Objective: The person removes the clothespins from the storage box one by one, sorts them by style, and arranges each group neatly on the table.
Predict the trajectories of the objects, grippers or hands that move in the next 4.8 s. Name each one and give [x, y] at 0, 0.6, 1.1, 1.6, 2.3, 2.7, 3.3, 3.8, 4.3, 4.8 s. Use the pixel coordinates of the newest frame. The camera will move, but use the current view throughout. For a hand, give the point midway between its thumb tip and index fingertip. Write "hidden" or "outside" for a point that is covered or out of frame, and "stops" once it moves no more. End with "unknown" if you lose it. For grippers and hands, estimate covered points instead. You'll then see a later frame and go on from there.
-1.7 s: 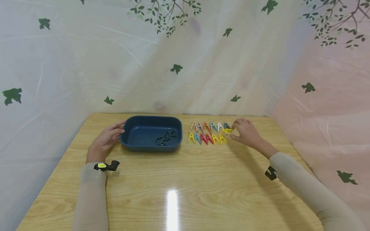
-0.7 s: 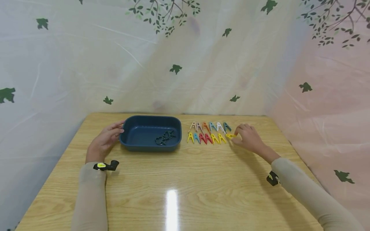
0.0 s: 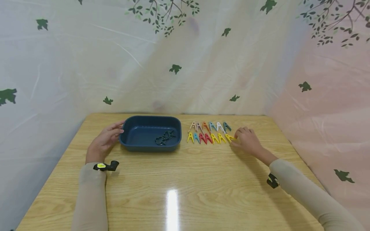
right hand: [234, 141] [233, 143] [230, 142] [218, 136] [181, 128] [172, 130] [168, 134] [168, 134] [168, 134] [172, 136]

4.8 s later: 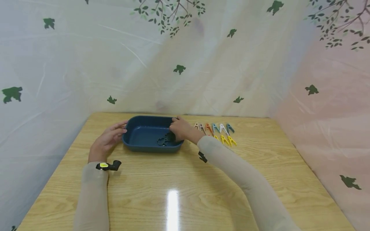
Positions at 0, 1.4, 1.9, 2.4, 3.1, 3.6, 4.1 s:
dark green cloud-shaped clip: [171, 136] [170, 137] [169, 138] [169, 137] [165, 132] [166, 123] [175, 121]
right hand: [175, 137] [176, 138] [175, 139] [174, 141] [171, 132] [172, 126] [180, 124]

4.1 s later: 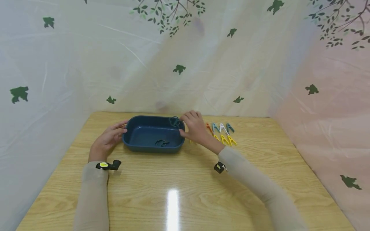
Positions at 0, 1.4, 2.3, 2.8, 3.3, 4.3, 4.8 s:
dark green cloud-shaped clip: [175, 121] [199, 136] [199, 146] [198, 150] stops
right hand: [180, 124] [204, 139] [204, 149] [204, 153] [203, 155] [200, 156] [199, 156]

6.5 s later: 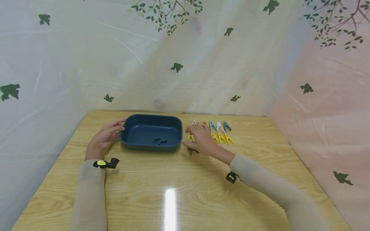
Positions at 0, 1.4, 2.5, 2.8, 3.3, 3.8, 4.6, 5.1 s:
dark green cloud-shaped clip: [160, 141] [160, 141] [159, 140] [159, 141] [158, 140] [159, 138] [173, 128] [189, 127]
right hand: [184, 138] [164, 139] [165, 141] [166, 141] [166, 140] [167, 135] [182, 127] [198, 127]

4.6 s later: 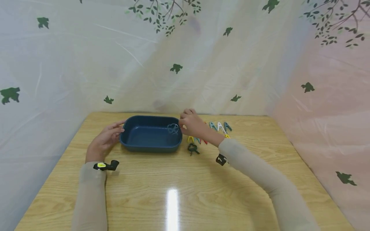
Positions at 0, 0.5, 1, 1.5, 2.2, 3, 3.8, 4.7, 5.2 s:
dark green cloud-shaped clip: [173, 129] [189, 128] [200, 137] [204, 144] [205, 147] stops
right hand: [182, 128] [198, 128] [210, 136] [212, 142] [214, 148] [215, 152] [212, 154] [210, 154] [209, 155]

